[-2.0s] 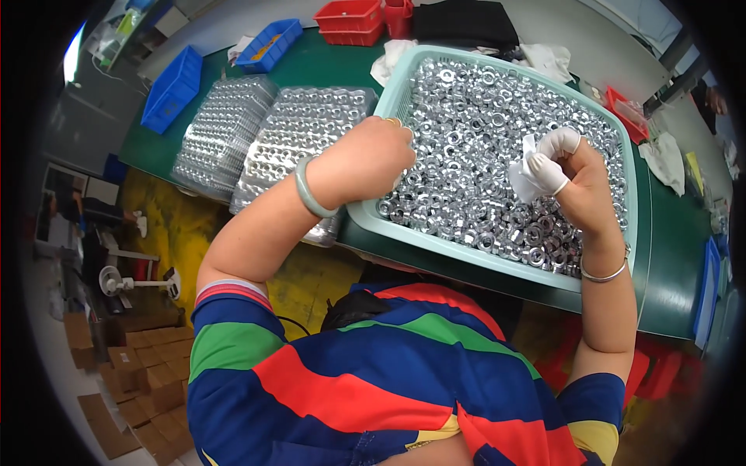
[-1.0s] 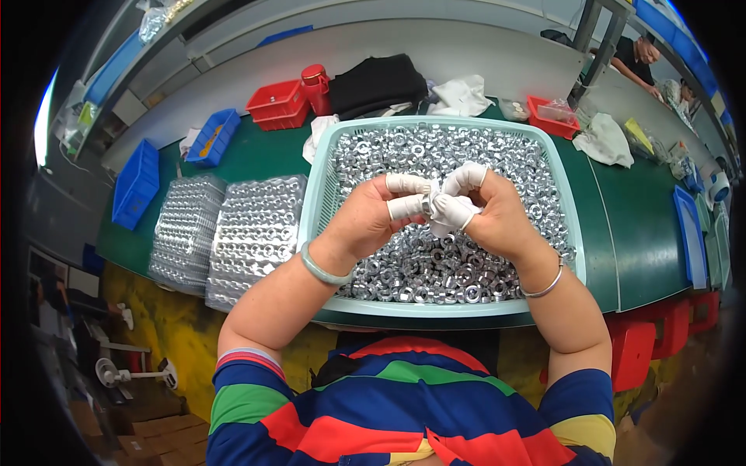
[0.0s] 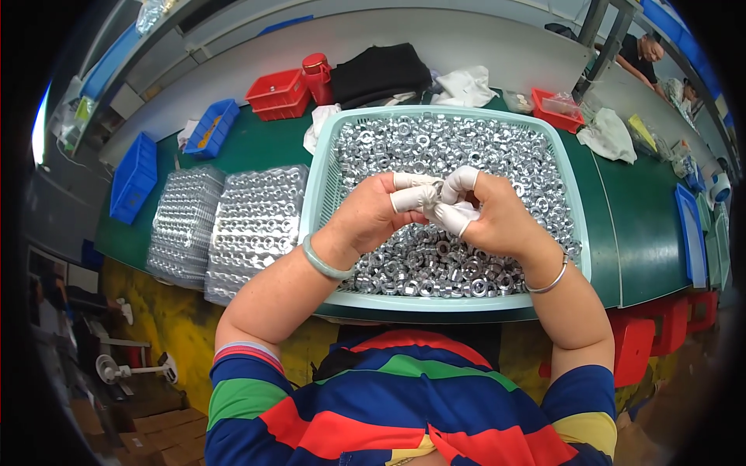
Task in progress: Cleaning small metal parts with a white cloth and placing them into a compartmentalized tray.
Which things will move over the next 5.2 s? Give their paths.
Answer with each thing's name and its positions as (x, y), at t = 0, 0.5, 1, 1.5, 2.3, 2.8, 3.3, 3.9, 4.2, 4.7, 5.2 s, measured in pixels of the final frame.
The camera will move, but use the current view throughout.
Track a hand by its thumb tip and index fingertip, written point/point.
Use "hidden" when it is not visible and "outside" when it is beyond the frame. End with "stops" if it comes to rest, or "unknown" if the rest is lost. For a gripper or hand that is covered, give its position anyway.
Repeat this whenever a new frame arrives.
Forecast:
small white cloth: (450, 212) (449, 189) (449, 190) (467, 187) (459, 188) (448, 210) (453, 217) (433, 248) (430, 245) (442, 224) (459, 204)
shiny metal nut: (437, 191) (438, 189) (436, 171) (439, 186) (431, 201) (435, 202) (373, 180) hidden hidden hidden hidden
left hand: (427, 189)/(439, 188) (433, 190)/(444, 193) (419, 170)/(432, 173) (431, 187)/(440, 185) (426, 215)/(427, 195) (432, 214)/(435, 200) (354, 182)/(374, 182) (231, 287)/(229, 281) (238, 290)/(243, 283) (313, 258)/(321, 249) (345, 228)/(347, 227)
right hand: (444, 212)/(454, 203) (448, 189)/(455, 183) (446, 187)/(457, 182) (470, 167)/(477, 170) (465, 168)/(475, 174) (441, 196)/(451, 193) (455, 190)/(462, 193) (438, 227)/(450, 233) (435, 226)/(447, 231) (446, 211)/(457, 208) (463, 190)/(476, 194)

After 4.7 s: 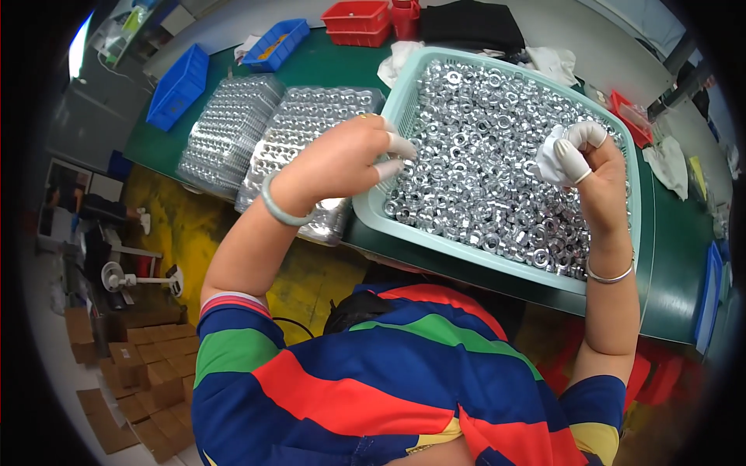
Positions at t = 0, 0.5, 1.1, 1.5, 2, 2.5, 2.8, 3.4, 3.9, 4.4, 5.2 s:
small white cloth: (551, 158) (573, 144) (583, 132) (588, 114) (578, 126) (582, 116) (584, 114) (585, 116) (573, 142) (549, 146) (565, 135)
shiny metal nut: hidden hidden (576, 111) (568, 105) (559, 115) (555, 98) (548, 82) (564, 116) (305, 92) hidden hidden
left hand: (396, 163)/(405, 156) (429, 146)/(430, 146) (572, 110)/(580, 112) (552, 103)/(569, 107) (551, 111)/(566, 114) (542, 87)/(556, 100) (535, 82)/(549, 85) (549, 127)/(557, 109) (301, 103)/(310, 92) (295, 190)/(299, 186) (432, 165)/(438, 161)
right hand: (560, 146)/(569, 148) (579, 132)/(589, 139) (589, 116)/(583, 116) (592, 100)/(589, 100) (566, 125)/(571, 107) (589, 115)/(585, 102) (590, 115)/(587, 101) (593, 117)/(590, 105) (585, 139)/(580, 122) (563, 142)/(557, 126) (571, 135)/(569, 121)

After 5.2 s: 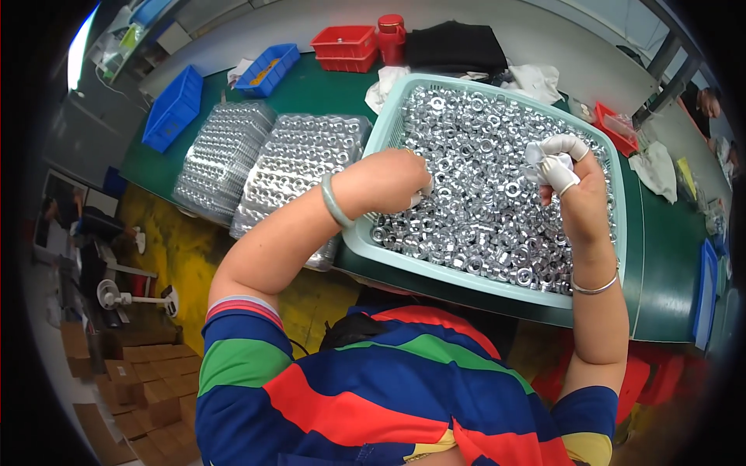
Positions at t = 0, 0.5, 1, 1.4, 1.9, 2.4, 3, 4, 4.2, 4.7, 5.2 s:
small white cloth: (539, 163) (549, 159) (564, 148) (554, 171) (560, 160) (553, 160) (563, 146) (548, 146) (546, 159) (556, 155) (544, 137)
shiny metal nut: hidden hidden (542, 138) (534, 150) (529, 155) (531, 154) (532, 133) (532, 145) (532, 147) (541, 144) (532, 141)
left hand: (415, 196)/(421, 192) (431, 189)/(436, 184) (539, 142)/(541, 137) (538, 148)/(542, 144) (530, 153)/(536, 148) (533, 153)/(538, 155) (519, 127)/(532, 135) (527, 128)/(535, 136) (524, 136)/(533, 144) (529, 141)/(536, 136) (527, 149)/(534, 142)
right hand: (544, 163)/(543, 150) (554, 159)/(551, 146) (574, 144)/(568, 136) (538, 169)/(543, 160) (543, 157)/(546, 148) (540, 159)/(540, 151) (564, 133)/(558, 126) (541, 141)/(532, 128) (543, 145)/(534, 140) (556, 137)/(546, 131) (547, 135)/(543, 123)

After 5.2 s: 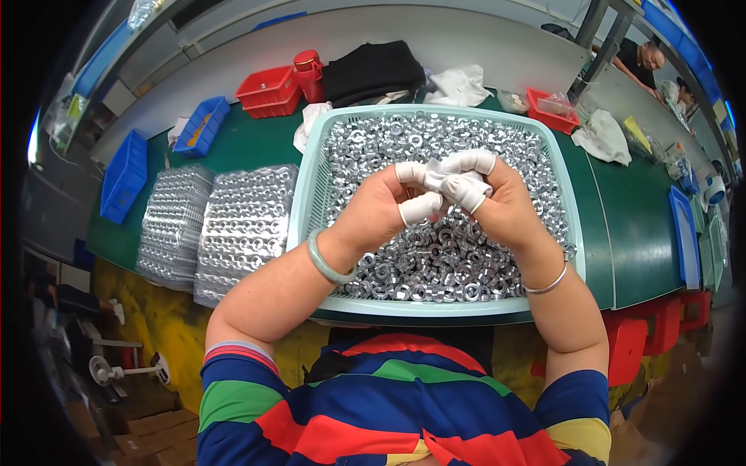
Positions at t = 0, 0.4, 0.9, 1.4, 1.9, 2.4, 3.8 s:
small white cloth: (452, 183) (462, 195) (474, 192) (473, 182) (475, 183) (474, 209) (464, 204)
shiny metal nut: (441, 189) (438, 168) (445, 190) (451, 209) (437, 201) (282, 219) hidden
left hand: (436, 199)/(444, 189) (423, 171)/(438, 172) (432, 193)/(440, 195) (439, 225)/(444, 207) (429, 219)/(431, 204) (260, 231)/(280, 218) (361, 280)/(358, 276)
right hand: (454, 180)/(449, 167) (454, 197)/(454, 190) (461, 194)/(465, 184) (467, 184)/(474, 170) (473, 185)/(478, 171) (476, 205)/(480, 194) (464, 205)/(467, 187)

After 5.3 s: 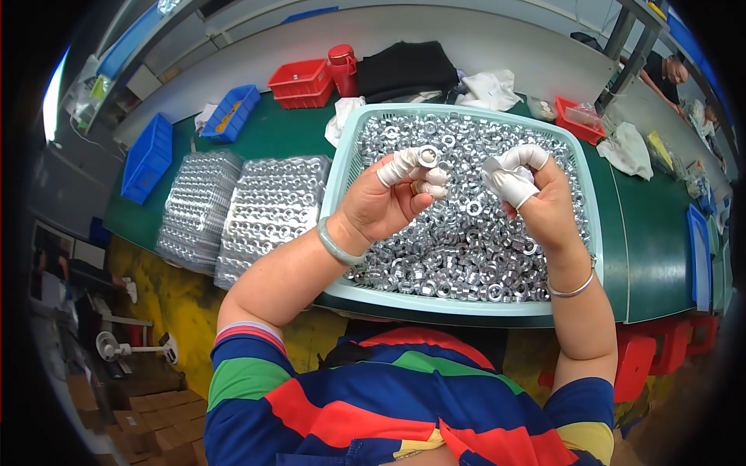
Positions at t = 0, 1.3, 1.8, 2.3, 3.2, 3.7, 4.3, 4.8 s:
small white cloth: (499, 178) (489, 191) (480, 187) (471, 195) (488, 196) (473, 223) (463, 220) (480, 206)
shiny metal nut: (428, 156) (469, 189) (461, 180) (454, 173) (441, 175) (257, 234) hidden hidden
left hand: (406, 156)/(428, 157) (462, 171)/(484, 188) (447, 166)/(469, 180) (439, 161)/(467, 173) (432, 167)/(440, 180) (252, 241)/(254, 237) (275, 290)/(278, 284) (391, 271)/(399, 259)
right hand: (497, 179)/(503, 166) (482, 184)/(486, 180) (460, 182)/(471, 178) (464, 180)/(478, 183) (484, 181)/(497, 182) (470, 207)/(486, 214) (464, 204)/(477, 208) (477, 192)/(490, 194)

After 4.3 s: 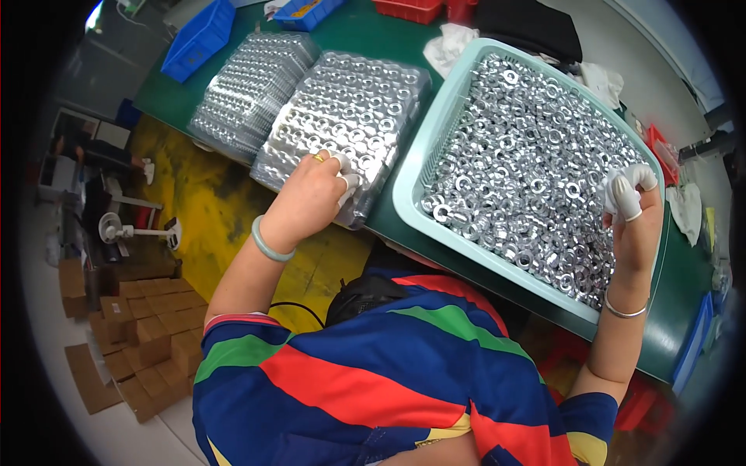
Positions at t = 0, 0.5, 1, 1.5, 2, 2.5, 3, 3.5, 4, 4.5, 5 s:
small white cloth: (611, 192) (623, 186) (638, 186) (654, 169) (642, 174) (644, 175) (641, 176) (642, 175) (642, 169) (635, 178) (622, 202)
shiny metal nut: hidden hidden (561, 196) (641, 153) (639, 162) (637, 159) (638, 156) (633, 148) (636, 148) (629, 167) (395, 108)
left hand: (344, 190)/(351, 183) (513, 212)/(523, 201) (553, 206)/(553, 189) (639, 142)/(639, 152) (637, 163)/(639, 165) (631, 162)/(635, 156) (630, 156)/(635, 152) (629, 139)/(631, 152) (628, 137)/(631, 151) (628, 153)/(627, 165) (383, 121)/(389, 109)
right hand: (620, 177)/(626, 188) (628, 173)/(634, 181) (638, 175)/(644, 181) (661, 159)/(656, 152) (647, 161)/(638, 153) (644, 166)/(642, 159) (644, 166)/(637, 163) (644, 165)/(638, 161) (637, 162)/(638, 134) (642, 157)/(628, 146) (637, 184)/(624, 171)

